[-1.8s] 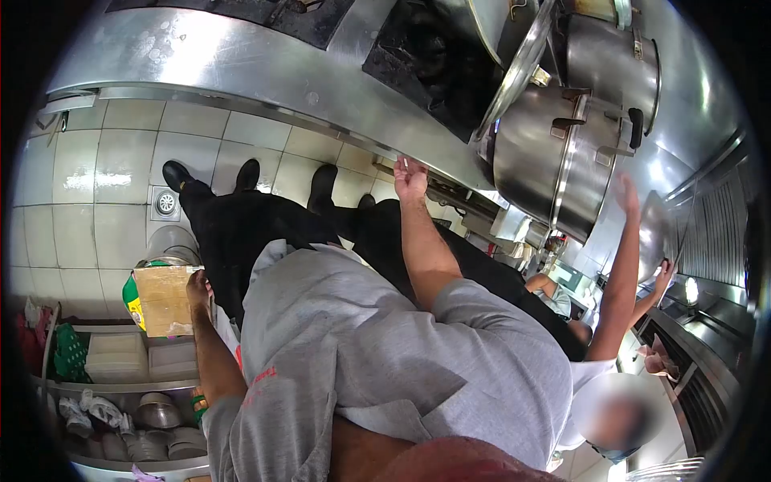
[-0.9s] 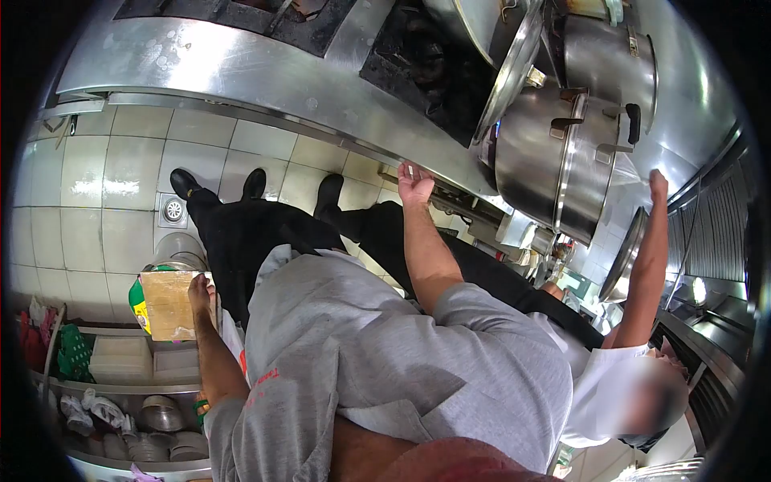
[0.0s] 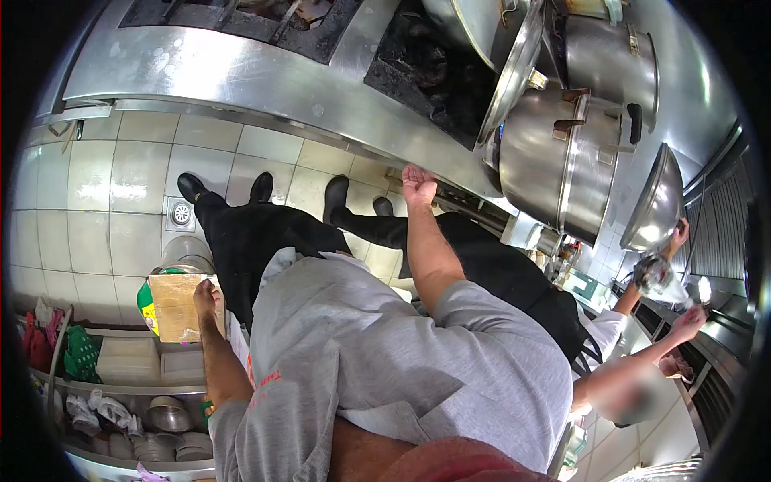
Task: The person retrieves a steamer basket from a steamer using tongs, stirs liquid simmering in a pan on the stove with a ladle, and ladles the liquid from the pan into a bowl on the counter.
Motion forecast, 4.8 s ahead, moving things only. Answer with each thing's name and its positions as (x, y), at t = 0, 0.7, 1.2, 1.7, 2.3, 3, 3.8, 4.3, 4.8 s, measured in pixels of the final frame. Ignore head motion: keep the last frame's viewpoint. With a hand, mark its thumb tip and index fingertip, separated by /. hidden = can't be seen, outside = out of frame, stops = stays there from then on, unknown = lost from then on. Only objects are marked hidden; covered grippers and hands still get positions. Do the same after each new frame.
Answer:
left hand: (207, 279)/(210, 278) (160, 280)/(163, 279) (99, 311)/(104, 307) (82, 323)/(87, 316) (62, 382)/(65, 378) unknown
right hand: (430, 170)/(424, 164) (267, 172)/(265, 157) (82, 168)/(86, 151) unknown

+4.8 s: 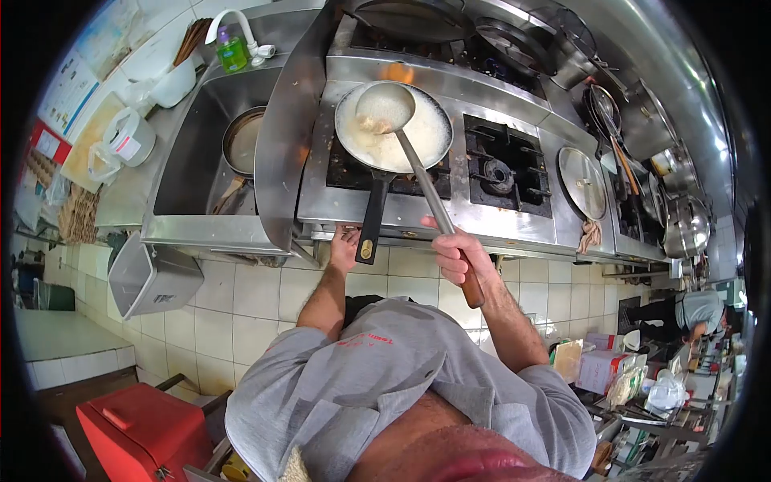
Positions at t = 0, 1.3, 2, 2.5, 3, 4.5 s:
frying pan with black handle: (393, 133) (393, 133) (393, 131) (416, 137) (522, 257) outside
metal ladle with wooden handle: (424, 183) (413, 169) (403, 187) (415, 220) (511, 400) outside
left hand: (339, 223)/(353, 229) (350, 223)/(347, 227) (386, 218)/(381, 221) (368, 251)/(364, 241) (419, 349)/(424, 339) outside
right hand: (443, 238)/(426, 222) (415, 202)/(415, 195) (422, 222)/(409, 215) (414, 276)/(407, 255) (480, 430)/(483, 406) outside

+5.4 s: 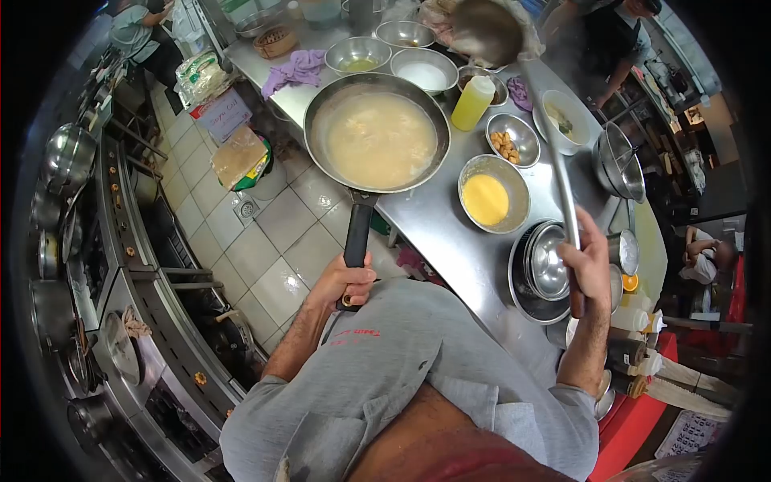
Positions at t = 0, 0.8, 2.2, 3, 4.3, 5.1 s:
frying pan with black handle: (376, 136) (355, 123) (406, 141) (381, 132) (362, 131) (390, 146)
metal ladle with wooden handle: (558, 169) (421, 199) (613, 187) (576, 161) (415, 206) (617, 177)
left hand: (373, 274)/(364, 264) (367, 255)/(359, 244) (381, 278)/(377, 265) (371, 269)/(363, 258) (364, 270)/(356, 259) (380, 290)/(374, 275)
right hand: (563, 249)/(564, 206) (450, 260)/(435, 236) (623, 218)/(612, 211) (570, 242)/(580, 207) (466, 256)/(440, 236) (635, 208)/(619, 198)

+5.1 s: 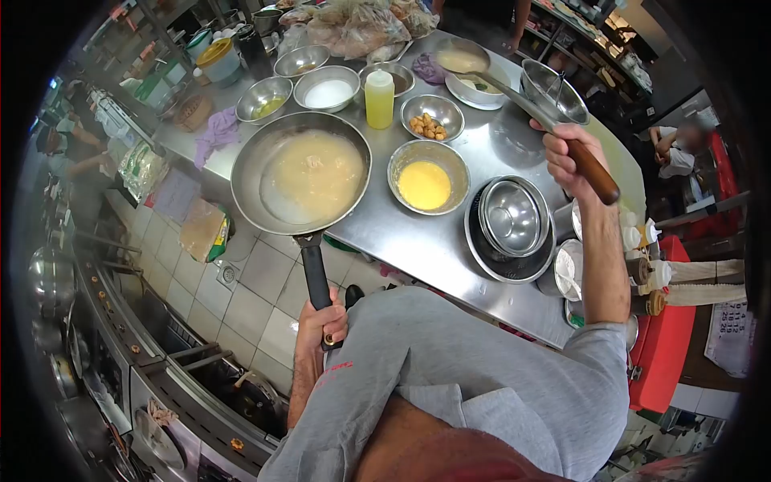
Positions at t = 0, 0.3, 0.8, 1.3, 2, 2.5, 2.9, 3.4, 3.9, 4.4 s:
frying pan with black handle: (301, 176) (299, 178) (267, 179) (257, 178) (255, 186) (259, 188) (267, 172) (287, 148) (338, 45) (439, 18)
metal ladle with wooden handle: (525, 106) (519, 110) (439, 103) (367, 150) (337, 226) (309, 229) (351, 183) (551, 144) (542, 105) (522, 117)
left hand: (340, 309)/(331, 297) (343, 309)/(333, 297) (328, 301)/(318, 295) (317, 298)/(305, 294) (320, 294)/(307, 286) (322, 299)/(312, 290) (324, 296)/(313, 285) (322, 279)/(318, 265) (342, 170)/(341, 159) (432, 92)/(427, 90)
right hand: (559, 128)/(538, 126) (525, 135)/(523, 132) (493, 191)/(483, 150) (436, 190)/(413, 157) (393, 263)/(379, 239) (347, 248)/(338, 239) (420, 204)/(388, 188) (591, 163)/(571, 161) (551, 122)/(550, 125) (522, 151)/(527, 139)

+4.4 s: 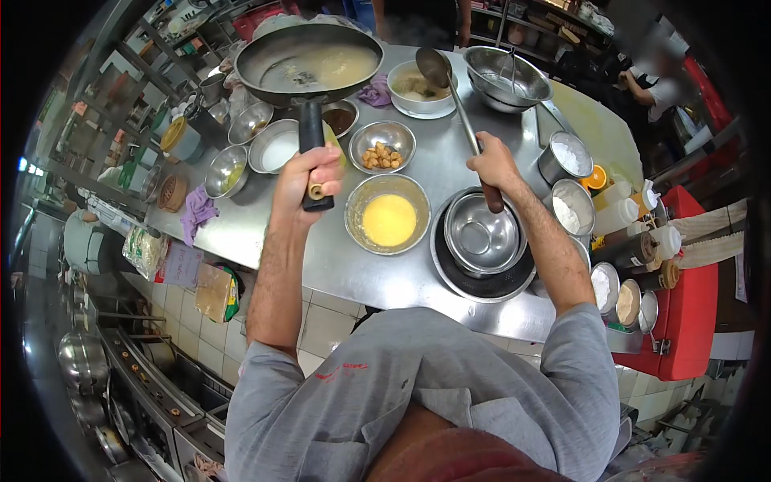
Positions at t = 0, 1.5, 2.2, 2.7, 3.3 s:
frying pan with black handle: (310, 66) (379, 45) (405, 34) (273, 97) (233, 481)
metal ladle with wooden handle: (464, 120) (489, 129) (493, 131) (419, 124) (270, 449)
left hand: (330, 149)/(325, 149) (393, 126)/(386, 126) (382, 132)/(377, 129) (340, 249)/(331, 240) (333, 477)/(327, 475)
right hand: (473, 160)/(477, 143) (498, 181)/(500, 155) (498, 188)/(503, 159) (453, 216)/(444, 155) (336, 446)/(301, 433)

